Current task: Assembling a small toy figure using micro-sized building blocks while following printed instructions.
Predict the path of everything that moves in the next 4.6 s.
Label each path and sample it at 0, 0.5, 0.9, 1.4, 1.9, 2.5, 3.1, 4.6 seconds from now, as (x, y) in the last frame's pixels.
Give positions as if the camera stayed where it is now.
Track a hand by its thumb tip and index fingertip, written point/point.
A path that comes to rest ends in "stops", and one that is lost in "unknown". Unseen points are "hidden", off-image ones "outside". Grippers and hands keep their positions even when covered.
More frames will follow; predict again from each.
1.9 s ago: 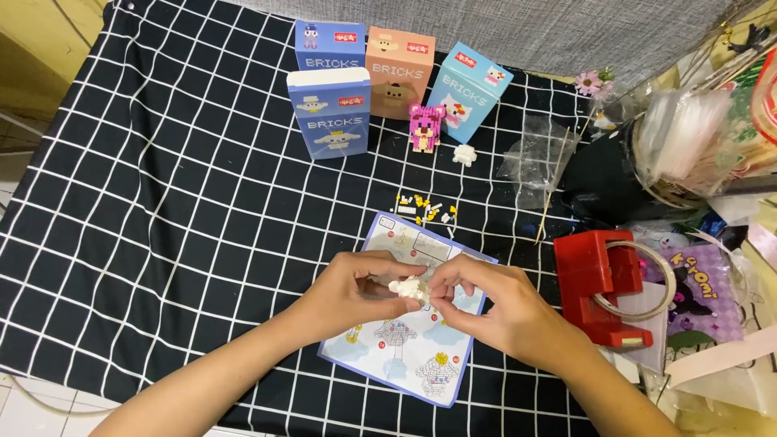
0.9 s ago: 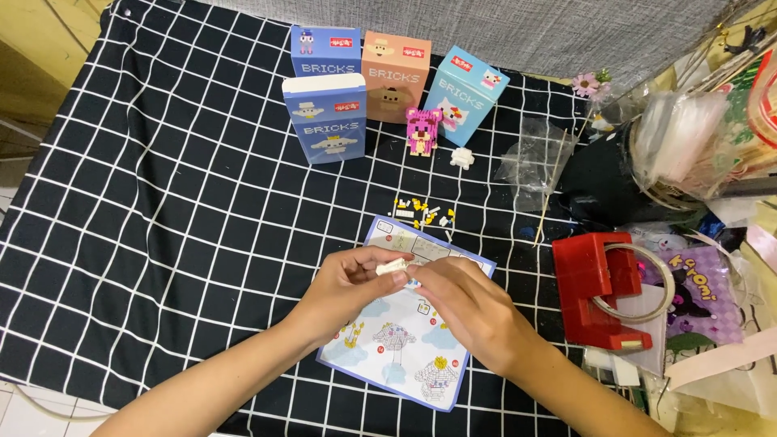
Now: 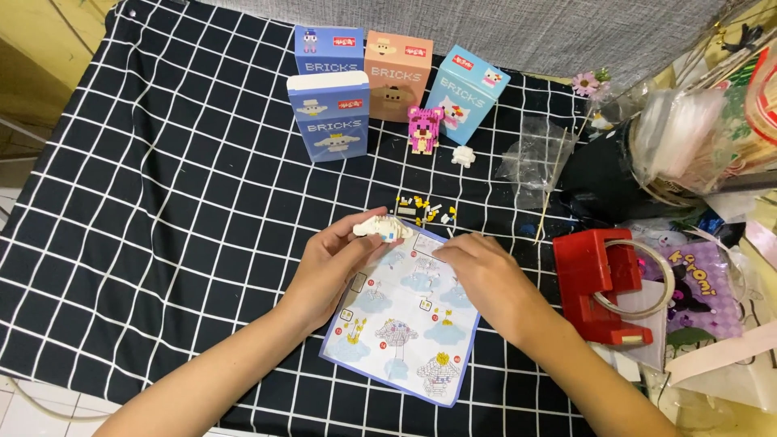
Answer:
white micro-brick figure head with blue eyes: (381, 229) (389, 234) (403, 253) (397, 254) (384, 236) (384, 235) (374, 226) (390, 227)
left hand: (380, 238)/(386, 215) (397, 253)/(393, 215) (409, 280)/(407, 235) (406, 278)/(402, 235) (392, 255)/(385, 222) (391, 253)/(384, 218) (378, 238)/(372, 210) (391, 239)/(398, 215)
right hand: (450, 266)/(440, 264) (451, 281)/(451, 289) (445, 288)/(435, 279) (457, 276)/(448, 270) (456, 286)/(458, 292) (461, 277)/(459, 282) (466, 278)/(462, 277) (457, 385)/(422, 334)

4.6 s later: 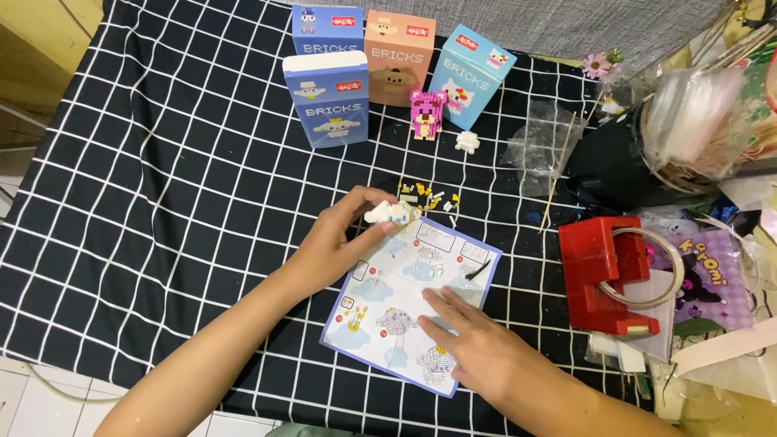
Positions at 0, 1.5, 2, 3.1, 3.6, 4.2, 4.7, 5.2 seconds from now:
white micro-brick figure head with blue eyes: (390, 214) (369, 197) (370, 199) (410, 265) (415, 280) (418, 285) (422, 291) (429, 306)
blue-bordered instruction sheet: (410, 300) (416, 323) stops
left hand: (391, 226)/(398, 202) (370, 208)/(371, 191) (373, 212)/(374, 192) (417, 285)/(425, 251) (421, 299)/(430, 270) (420, 305)/(423, 279) (421, 314)/(432, 275) (428, 323)/(435, 290)
right hand: (459, 373)/(424, 323) (422, 342)/(410, 261) (447, 300)/(430, 262) (441, 274)/(429, 267) (438, 278)/(421, 282) (440, 284)/(429, 275) (438, 300)/(426, 272) (441, 312)/(438, 278)

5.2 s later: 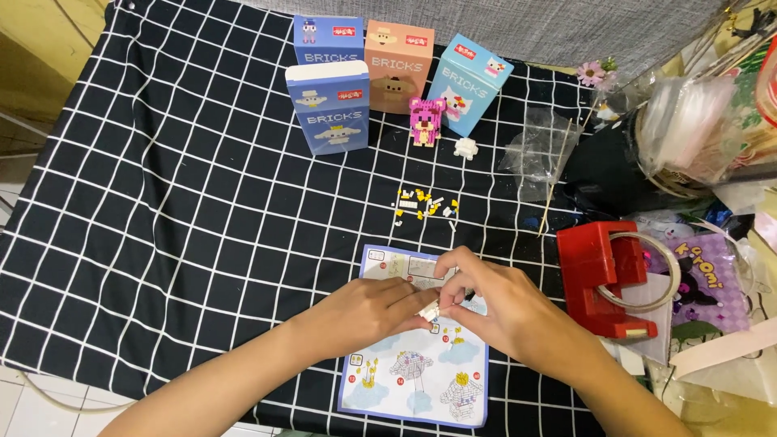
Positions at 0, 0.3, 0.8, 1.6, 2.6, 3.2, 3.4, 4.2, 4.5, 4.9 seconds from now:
white micro-brick figure head with blue eyes: (429, 311) (417, 277) (418, 278) (407, 279) (413, 268) (424, 277) (424, 280) (425, 278) (416, 269) (430, 285)
left hand: (428, 328)/(435, 294) (424, 300)/(431, 263) (421, 295)/(428, 258) (421, 296)/(419, 268) (414, 285)/(425, 247) (415, 297)/(418, 270) (412, 299)/(419, 275) (416, 299)/(416, 278) (415, 281)/(413, 262) (420, 298)/(424, 280)
right hand: (441, 317)/(437, 282) (434, 296)/(437, 269) (428, 300)/(426, 269) (425, 286)/(418, 273) (417, 286)/(421, 261) (429, 293)/(424, 266) (429, 298)/(423, 270) (428, 297)/(423, 268) (431, 281)/(422, 262) (441, 296)/(441, 275)

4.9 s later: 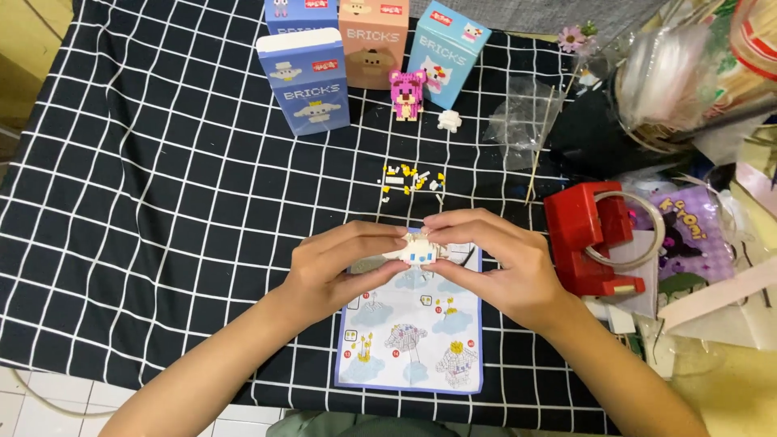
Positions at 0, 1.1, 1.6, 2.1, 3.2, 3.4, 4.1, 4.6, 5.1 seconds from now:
white micro-brick figure head with blue eyes: (416, 251) (387, 242) (392, 246) (403, 257) (400, 253) (400, 254) (399, 250) (397, 240) (397, 247)
left hand: (407, 266)/(410, 247) (375, 254)/(383, 241) (383, 264)/(378, 252) (406, 274)/(406, 252) (407, 275)/(411, 241) (405, 274)/(410, 242) (405, 266)/(408, 238) (399, 260)/(407, 229) (399, 268)/(410, 232)
right hand: (428, 262)/(426, 240) (419, 290)/(411, 260) (472, 277)/(462, 277) (478, 276)/(468, 274) (466, 284)/(461, 280) (468, 283)/(464, 286) (470, 270)/(464, 270) (468, 315)/(458, 313) (460, 325)/(449, 317)

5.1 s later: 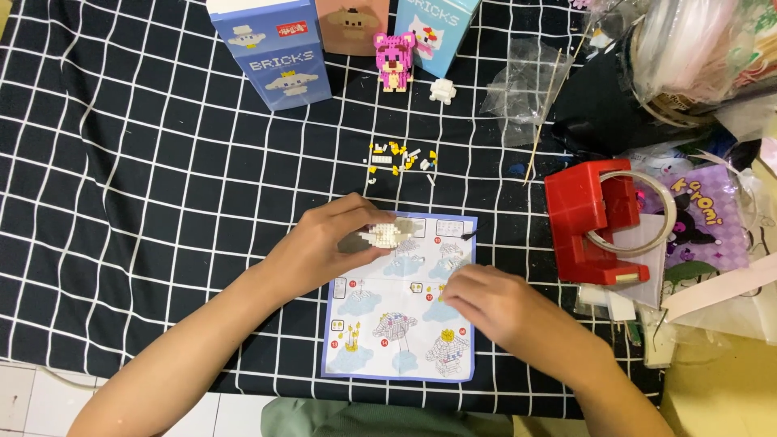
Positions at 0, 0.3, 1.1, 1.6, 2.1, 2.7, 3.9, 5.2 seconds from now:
white micro-brick figure head with blue eyes: (382, 234) (386, 240) (382, 239) (387, 236) (387, 233) (384, 228) (384, 229) (409, 274)
left hand: (385, 256)/(395, 218) (387, 258)/(397, 224) (385, 257)/(396, 228) (391, 257)/(399, 227) (391, 254)/(399, 224) (387, 250)/(393, 220) (388, 249)/(396, 219) (417, 304)/(422, 260)
right hand: (450, 316)/(438, 307) (474, 276)/(469, 268) (501, 246)/(491, 234) (495, 276)/(471, 274) (492, 292)/(475, 292) (492, 293)/(467, 285) (479, 299)/(457, 292) (449, 293)/(442, 284)

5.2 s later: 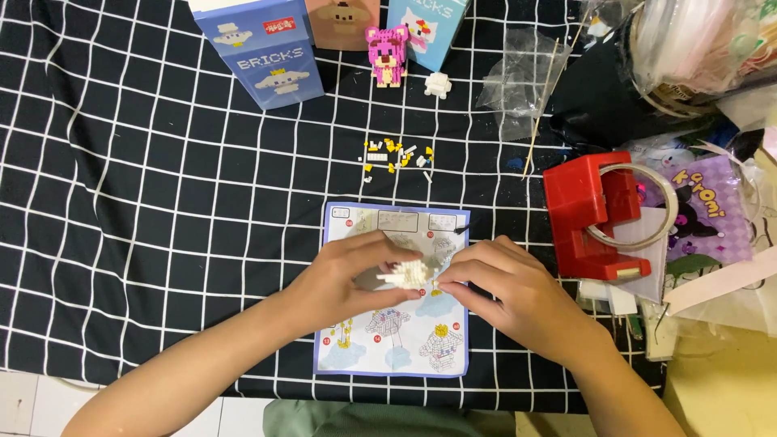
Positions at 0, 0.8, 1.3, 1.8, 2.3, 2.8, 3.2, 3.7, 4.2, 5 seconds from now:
white micro-brick figure head with blue eyes: (407, 274) (383, 220) (384, 225) (407, 258) (413, 252) (413, 209) (425, 226) (424, 234) (425, 239) (432, 253)
tiny white brick piece: (436, 284) (440, 279) (443, 276) (438, 274) (465, 253) (443, 243) (448, 239) hidden hidden hidden
left hand: (415, 304)/(420, 260) (390, 240)/(392, 203) (391, 245)/(393, 210) (415, 280)/(421, 242) (419, 277)/(420, 227) (418, 232)/(418, 190) (428, 249)/(431, 204) (428, 259)/(431, 211) (428, 262)/(434, 217) (436, 276)/(449, 234)
right hand: (448, 292)/(441, 283) (476, 283)/(467, 276) (448, 310)/(447, 312) (448, 285)/(442, 270) (469, 265)/(463, 250) (448, 249)/(446, 244) (455, 247)/(453, 238) (451, 256)/(444, 247) (454, 255)/(449, 253) (460, 275)/(452, 264)

